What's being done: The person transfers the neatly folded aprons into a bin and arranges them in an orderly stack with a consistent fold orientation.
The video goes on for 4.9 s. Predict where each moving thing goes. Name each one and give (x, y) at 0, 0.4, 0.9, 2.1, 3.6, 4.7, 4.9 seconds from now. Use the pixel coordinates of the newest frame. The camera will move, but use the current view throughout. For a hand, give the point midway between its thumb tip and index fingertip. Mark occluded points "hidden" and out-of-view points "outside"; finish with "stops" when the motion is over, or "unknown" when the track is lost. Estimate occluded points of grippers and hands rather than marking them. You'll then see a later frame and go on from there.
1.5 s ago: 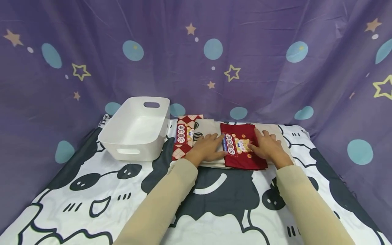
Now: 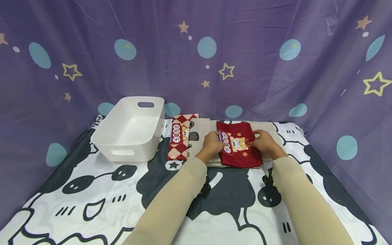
red apron with cartoon cat print: (238, 144) (239, 143) (238, 137) (228, 124) (201, 114) (175, 111) (170, 111)
left hand: (218, 139) (218, 138) (215, 131) (205, 119) (177, 108) (150, 105) (146, 105)
right hand: (248, 138) (247, 137) (248, 130) (239, 117) (213, 107) (189, 105) (184, 104)

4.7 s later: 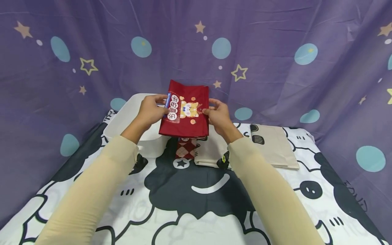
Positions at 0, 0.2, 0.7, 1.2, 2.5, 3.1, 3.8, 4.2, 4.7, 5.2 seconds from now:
red apron with cartoon cat print: (187, 110) (182, 109) (172, 110) (163, 111) (150, 110) (145, 117) (145, 128) stops
left hand: (163, 103) (159, 102) (150, 103) (140, 104) (130, 103) (125, 104) (130, 104) (134, 103) (147, 103) (160, 104)
right hand: (201, 104) (196, 104) (186, 104) (176, 107) (164, 107) (162, 108) (166, 107) (173, 106) (189, 106) (205, 112)

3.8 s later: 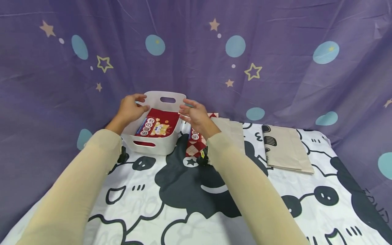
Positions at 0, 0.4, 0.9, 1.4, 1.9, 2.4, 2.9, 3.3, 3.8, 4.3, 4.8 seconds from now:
left hand: (143, 102) (147, 101) (159, 101) (172, 102) (184, 103) (194, 107) (202, 117) (203, 127) (204, 135) (207, 136) (210, 135)
right hand: (178, 105) (185, 104) (201, 105) (216, 111) (229, 115) (236, 120) (241, 124) (242, 129) (239, 137) (237, 138) (235, 137)

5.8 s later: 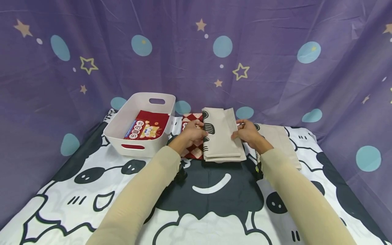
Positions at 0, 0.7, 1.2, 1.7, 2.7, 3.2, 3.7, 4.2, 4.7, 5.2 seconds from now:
beige apron with black utensil print: (222, 134) (221, 129) (218, 125) (213, 121) (197, 113) (187, 112) (179, 110) (169, 111) (159, 111) (150, 110)
left hand: (202, 131) (201, 126) (197, 122) (193, 117) (176, 109) (167, 107) (159, 104) (149, 102) (140, 101) (132, 100)
right hand: (229, 129) (229, 123) (227, 119) (222, 114) (207, 107) (199, 104) (193, 102) (183, 103) (173, 105) (165, 107)

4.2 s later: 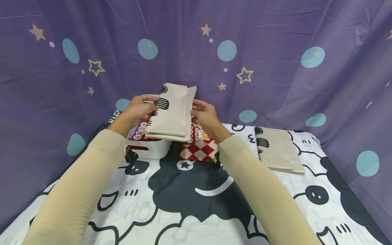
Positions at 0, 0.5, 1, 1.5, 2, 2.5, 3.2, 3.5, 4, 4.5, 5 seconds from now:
beige apron with black utensil print: (173, 112) (164, 112) (155, 111) (149, 111) (153, 126) stops
left hand: (154, 104) (145, 102) (137, 101) (133, 102) (133, 106) (141, 108) (159, 110) (166, 110) (182, 111) (193, 119) (192, 130)
right hand: (187, 105) (177, 107) (169, 109) (164, 110) (166, 113) (169, 112) (184, 114) (192, 115) (201, 116) (205, 120) (206, 129)

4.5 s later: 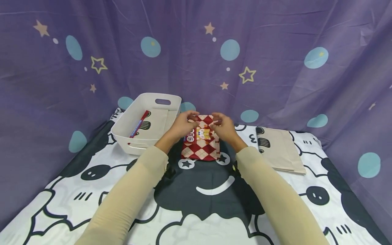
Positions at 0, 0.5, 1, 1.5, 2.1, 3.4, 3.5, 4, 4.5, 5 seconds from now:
red and cream argyle apron: (201, 137) (201, 137) (201, 137) (202, 137) (205, 138) (209, 139) (210, 139) (210, 138) (210, 136) (213, 129)
left hand: (195, 118) (193, 130) (192, 142) (192, 144) (196, 144) (189, 139) (190, 140) (192, 138) (192, 136) (194, 130)
right hand: (207, 120) (207, 129) (202, 139) (201, 147) (205, 149) (220, 140) (219, 140) (220, 140) (219, 136) (222, 130)

